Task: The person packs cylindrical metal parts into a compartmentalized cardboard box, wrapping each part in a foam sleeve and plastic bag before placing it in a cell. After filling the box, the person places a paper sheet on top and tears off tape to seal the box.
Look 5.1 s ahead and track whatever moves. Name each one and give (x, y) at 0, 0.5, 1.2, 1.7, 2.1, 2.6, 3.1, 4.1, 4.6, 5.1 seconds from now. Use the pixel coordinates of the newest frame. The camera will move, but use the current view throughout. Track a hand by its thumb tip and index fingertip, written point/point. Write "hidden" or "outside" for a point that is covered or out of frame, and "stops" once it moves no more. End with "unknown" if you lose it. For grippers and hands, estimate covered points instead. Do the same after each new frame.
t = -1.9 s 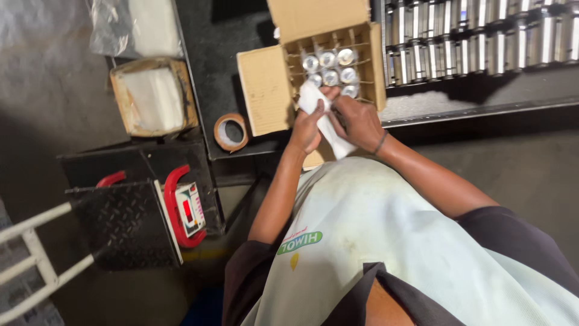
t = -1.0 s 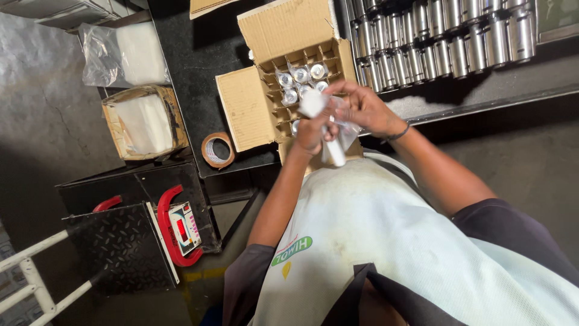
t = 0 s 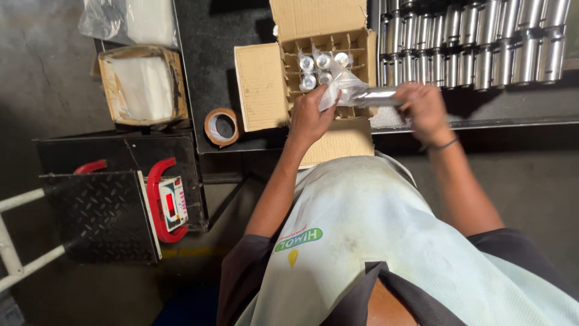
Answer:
bundle of white plastic bags: (328, 98) (286, 133) (309, 112) (321, 92) (332, 97) (277, 141) (311, 121) (327, 95) (290, 128) (295, 129)
steel cylindrical part: (380, 96) (354, 116) hidden hidden hidden hidden hidden hidden hidden hidden
steel cylindrical part: hidden hidden hidden hidden (372, 102) (319, 112) hidden hidden hidden hidden
steel cylindrical part: hidden hidden hidden hidden hidden hidden hidden (413, 59) (332, 113) (298, 84)
clear plastic bag: (346, 87) (334, 104) hidden hidden hidden hidden hidden hidden hidden hidden
clear plastic bag: hidden hidden (342, 97) (344, 87) (348, 87) (309, 110) hidden hidden hidden hidden
clear plastic bag: hidden hidden hidden hidden hidden hidden (310, 97) (352, 89) (320, 108) (296, 96)
left hand: (338, 96)/(332, 97) (285, 103)/(290, 107) (325, 97)/(329, 95) (330, 93)/(323, 94) (346, 98)/(342, 88) (269, 115)/(274, 119) (301, 105)/(306, 95) (338, 92)/(332, 90) (286, 101)/(292, 98) (292, 111)/(296, 100)
right hand: (406, 86)/(396, 101) (349, 126)/(355, 103) (351, 92)/(357, 94) (470, 44)/(493, 30) (394, 107)/(386, 110) (316, 112)/(311, 112) (323, 103)/(327, 102) (431, 62)/(428, 75) (335, 106)/(318, 102) (308, 113)/(311, 103)

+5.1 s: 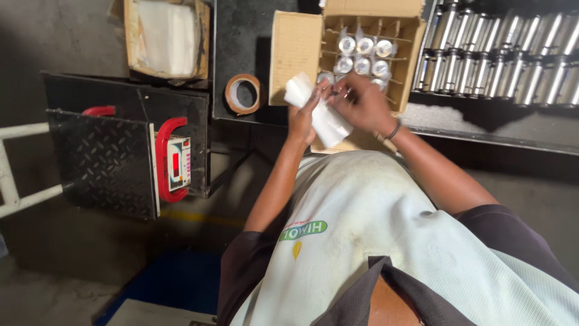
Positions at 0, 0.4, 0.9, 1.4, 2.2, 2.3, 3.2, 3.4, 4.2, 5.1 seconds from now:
bundle of white plastic bags: (318, 112) (367, 80) (361, 83) (341, 96) (314, 110) (333, 101) (372, 79) (377, 83) (324, 109) (365, 73)
steel cylindrical part: hidden hidden (503, 32) (365, 90) hidden hidden hidden hidden hidden hidden
steel cylindrical part: hidden hidden hidden hidden hidden hidden outside (432, 99) (357, 97) hidden
clear plastic bag: hidden (380, 79) (384, 79) (361, 95) hidden hidden hidden hidden hidden hidden
clear plastic bag: hidden hidden hidden hidden hidden hidden (393, 79) (395, 80) (357, 97) hidden
left hand: (320, 94)/(325, 84) (380, 86)/(376, 79) (372, 86)/(365, 83) (357, 87)/(362, 81) (323, 90)/(323, 80) (330, 82)/(333, 71) (387, 80)/(380, 87) (394, 87)/(390, 87) (334, 94)/(337, 88) (380, 76)/(374, 78)
right hand: (335, 99)/(341, 90) (390, 94)/(401, 75) (486, 39)/(492, 54) (377, 89)/(374, 81) (339, 72)/(345, 63) (346, 87)/(352, 81) (562, 102)/(560, 104) (452, 108)/(444, 108) (363, 116)/(375, 87) (533, 99)/(571, 91)

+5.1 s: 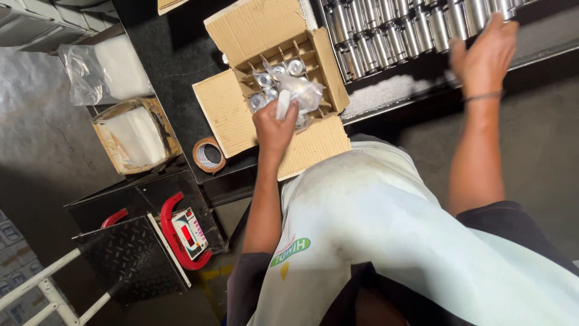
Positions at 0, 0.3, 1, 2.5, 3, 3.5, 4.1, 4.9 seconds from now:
bundle of white plastic bags: (283, 104) (301, 105) (269, 144) (308, 107) (276, 131) (295, 124) (295, 106) (288, 119)
steel cylindrical part: hidden (355, 93) (301, 115) hidden hidden hidden hidden hidden
clear plastic bag: (304, 93) (311, 91) (297, 116) hidden hidden hidden hidden hidden
clear plastic bag: hidden hidden hidden (318, 83) (329, 102) hidden hidden hidden
clear plastic bag: hidden hidden hidden hidden hidden (300, 108) (311, 96) (320, 112)
left hand: (296, 101)/(294, 103) (315, 105)/(316, 100) (265, 124)/(268, 121) (322, 105)/(320, 96) (279, 108)/(288, 112) (295, 110)/(298, 99) (302, 105)/(299, 108) (290, 95)/(297, 101)
right hand: (455, 45)/(485, 22) (380, 91)/(372, 93) (305, 123)/(299, 107) (354, 114)/(354, 98) (327, 119)/(334, 98) (314, 113)/(317, 109) (383, 75)/(403, 53) (328, 106)/(320, 99)

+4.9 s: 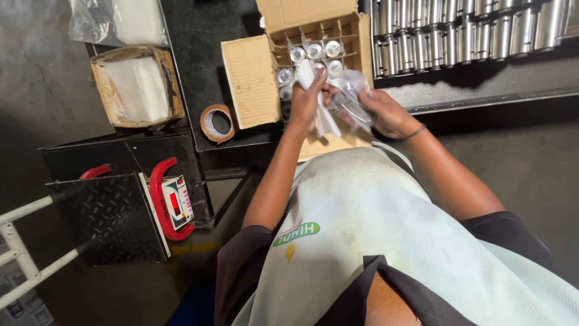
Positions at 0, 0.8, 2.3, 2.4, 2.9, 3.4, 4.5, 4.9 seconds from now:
bundle of white plastic bags: (316, 98) (309, 112) (331, 92) (304, 78) (301, 124) (311, 106) (289, 122) (293, 124)
steel cylindrical part: hidden hidden (351, 105) (326, 104) (325, 94) (343, 103) (351, 107) (353, 86)
clear plastic bag: hidden hidden (340, 97) (316, 96) (304, 97) (318, 71) (342, 107) (354, 88)
left hand: (325, 73)/(329, 81) (317, 94)/(318, 89) (343, 82)/(348, 80) (318, 68)/(323, 73) (311, 123)/(308, 131) (326, 106)/(320, 91) (299, 103)/(303, 105) (297, 101)/(299, 98)
right hand: (362, 92)/(354, 84) (344, 92)/(347, 85) (342, 114)/(347, 89) (338, 123)/(336, 96) (332, 105)/(332, 86) (354, 94)/(335, 104) (347, 110)/(348, 89) (353, 98)/(346, 77)

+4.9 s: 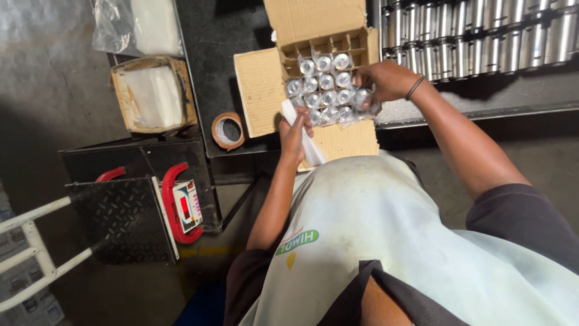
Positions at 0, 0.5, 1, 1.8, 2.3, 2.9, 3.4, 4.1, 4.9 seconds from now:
bundle of white plastic bags: (302, 134) (341, 121) (355, 97) (338, 113) (313, 129) (326, 114) (339, 97) (331, 113) (315, 122)
steel cylindrical part: hidden hidden hidden (365, 102) (359, 76) stops
steel cylindrical part: hidden hidden hidden hidden hidden hidden hidden (363, 114) (357, 63)
clear plastic bag: hidden hidden (382, 99) (359, 113) (359, 76) hidden hidden (361, 79) (361, 79)
clear plastic bag: hidden hidden hidden hidden hidden (362, 102) (362, 95) (357, 112) (356, 61)
left hand: (306, 112)/(308, 109) (336, 101)/(340, 90) (366, 101)/(365, 101) (357, 107)/(361, 111) (321, 112)/(323, 111) (340, 94)/(343, 93) (350, 100)/(343, 97) (344, 97)/(348, 94) (324, 107)/(325, 98)
right hand: (362, 110)/(356, 89) (352, 101)/(356, 97) (397, 106)/(418, 69) (372, 104)/(372, 91) (364, 81)/(358, 67) (369, 87)/(372, 90) (474, 74)/(515, 54) (369, 99)/(364, 87) (343, 80)/(348, 65)

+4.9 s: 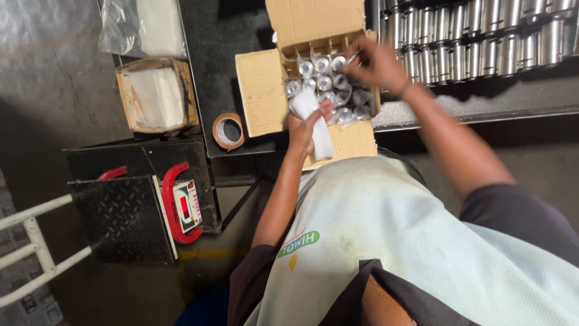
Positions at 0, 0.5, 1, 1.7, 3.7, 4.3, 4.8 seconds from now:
bundle of white plastic bags: (313, 121) (353, 92) (332, 93) (284, 138) (327, 96) (331, 115) (281, 141)
steel cylindrical part: hidden hidden (537, 17) (312, 90) (290, 72) stops
steel cylindrical part: hidden hidden hidden hidden (515, 16) (347, 96) (330, 62)
clear plastic bag: hidden (368, 102) (357, 89) (305, 87) (290, 72) stops
clear plastic bag: hidden hidden hidden hidden (352, 91) (332, 87) (318, 50)
left hand: (322, 107)/(323, 98) (360, 97)/(357, 97) (343, 91)/(338, 98) (275, 109)/(282, 119) (338, 91)/(339, 94) (334, 117)/(342, 111) (276, 114)/(280, 121)
right hand: (341, 80)/(346, 65) (369, 106)/(372, 81) (497, 17)/(485, 27) (306, 78)/(300, 76) (506, 15)/(504, 29) (360, 105)/(356, 91) (330, 71)/(337, 58)

